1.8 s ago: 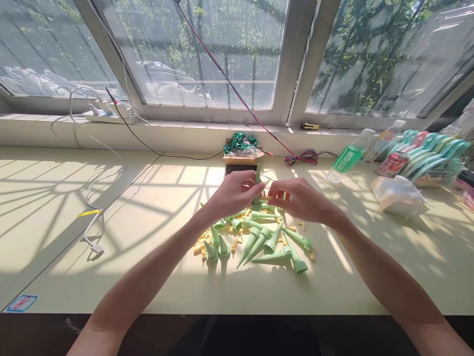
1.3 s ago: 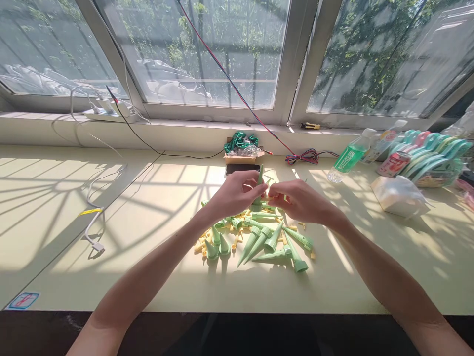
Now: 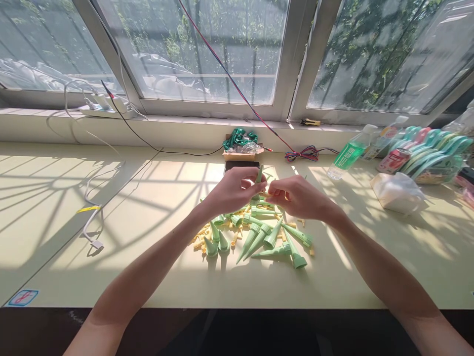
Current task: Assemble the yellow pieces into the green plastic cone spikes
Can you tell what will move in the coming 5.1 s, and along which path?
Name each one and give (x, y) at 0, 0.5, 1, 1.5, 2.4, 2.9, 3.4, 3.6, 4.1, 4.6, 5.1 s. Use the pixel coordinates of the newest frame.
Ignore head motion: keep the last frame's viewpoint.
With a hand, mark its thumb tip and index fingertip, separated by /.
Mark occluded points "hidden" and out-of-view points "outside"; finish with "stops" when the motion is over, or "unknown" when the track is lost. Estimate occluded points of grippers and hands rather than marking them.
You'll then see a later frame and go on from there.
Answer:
small yellow valve piece: (267, 191) (266, 190) (266, 191) (267, 192) (266, 192) (266, 195) (263, 202) (263, 203) (262, 200) (262, 198) (263, 195)
left hand: (271, 185)/(264, 192) (272, 187)/(267, 191) (272, 187)/(265, 193) (272, 188)/(262, 196) (272, 177)/(268, 190) (273, 184)/(270, 191) (272, 194)/(271, 194) (271, 196)/(271, 194) (269, 196)/(269, 196) (269, 188)/(268, 192) (269, 183)/(266, 189)
right hand: (269, 199)/(275, 203) (269, 198)/(274, 203) (270, 197)/(273, 203) (270, 199)/(274, 204) (264, 205)/(280, 208) (259, 207)/(277, 211) (260, 208)/(268, 214) (260, 209)/(268, 216) (260, 209)/(264, 215) (259, 205)/(277, 211) (262, 202)/(276, 207)

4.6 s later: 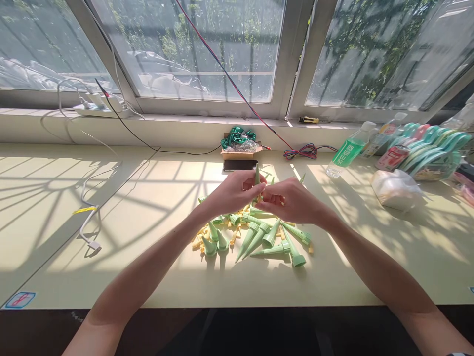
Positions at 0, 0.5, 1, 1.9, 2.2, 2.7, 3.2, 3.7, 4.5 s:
green plastic cone spike: (257, 184) (256, 181) (259, 184) (266, 182) (292, 182) (297, 190) stops
left hand: (267, 186)/(267, 191) (267, 182)/(264, 187) (268, 185)/(253, 197) (273, 182)/(270, 174) (272, 181)/(270, 179) (274, 189)/(272, 192) (275, 191)/(271, 196) stops
right hand: (258, 204)/(275, 210) (260, 201)/(274, 206) (257, 198)/(267, 202) (262, 187)/(273, 196) (289, 178)/(292, 181) (295, 189)/(303, 199) (294, 191)/(303, 201) (292, 192)/(300, 201) (301, 185)/(303, 184)

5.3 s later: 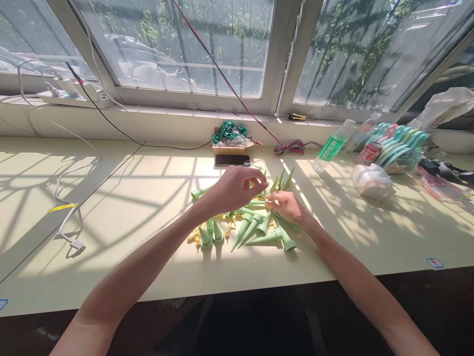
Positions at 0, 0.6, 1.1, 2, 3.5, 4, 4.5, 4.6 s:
green plastic cone spike: (256, 205) (256, 206) (259, 201) (270, 200) (270, 182) stops
left hand: (266, 185)/(264, 189) (266, 185)/(264, 189) (265, 187)/(262, 191) (270, 211)/(271, 202) (267, 193)/(262, 193) stops
right hand: (267, 202)/(264, 201) (268, 201)/(265, 201) (272, 193)/(269, 193) (288, 192)/(285, 190) (266, 206)/(264, 201) stops

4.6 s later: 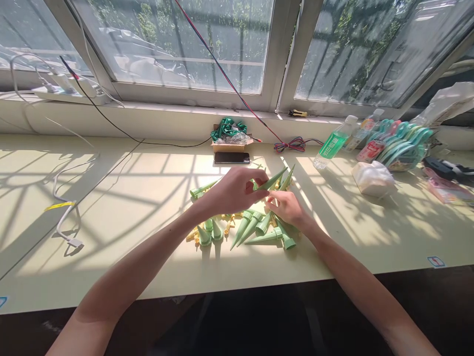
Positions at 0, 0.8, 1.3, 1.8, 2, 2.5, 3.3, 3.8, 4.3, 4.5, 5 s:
green plastic cone spike: (270, 182) (269, 187) (270, 185) (270, 190) (271, 194) (271, 195) (261, 186) stops
small yellow valve piece: (269, 202) (272, 197) (273, 193) hidden hidden hidden (270, 193) stops
left hand: (268, 193)/(263, 194) (268, 198)/(264, 197) (266, 195)/(265, 196) (268, 200)/(267, 200) (269, 202)/(267, 203) (269, 204)/(267, 204) (266, 189)/(264, 191) stops
right hand: (267, 202)/(265, 201) (271, 196)/(268, 197) (272, 193)/(269, 195) (273, 192)/(271, 197) (274, 192)/(270, 196) (273, 193)/(271, 196) (275, 194)/(276, 195) (274, 195)/(275, 195) (273, 196)/(274, 197) (273, 196)/(273, 197) (271, 198)/(270, 196)

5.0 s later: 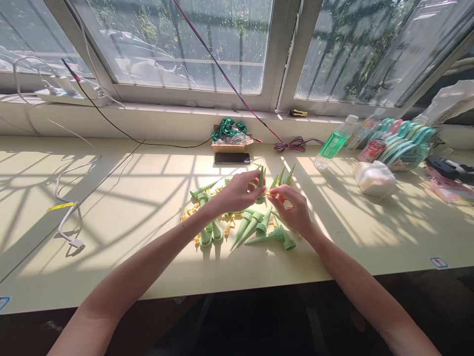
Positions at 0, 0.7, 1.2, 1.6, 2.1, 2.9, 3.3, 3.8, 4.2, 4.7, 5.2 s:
left hand: (266, 189)/(265, 191) (266, 192)/(264, 194) (267, 194)/(264, 196) (272, 202)/(267, 196) (271, 204)/(266, 197) (268, 201)/(264, 195) (267, 201)/(262, 196) (268, 197)/(262, 198) stops
right hand: (272, 198)/(270, 196) (270, 198)/(270, 199) (272, 197)/(275, 207) (273, 196)/(278, 209) (273, 197)/(275, 208) (271, 199)/(268, 199) (271, 200)/(268, 201) (270, 201)/(267, 205) (270, 201)/(268, 206) (270, 202)/(269, 208) (267, 204)/(267, 201)

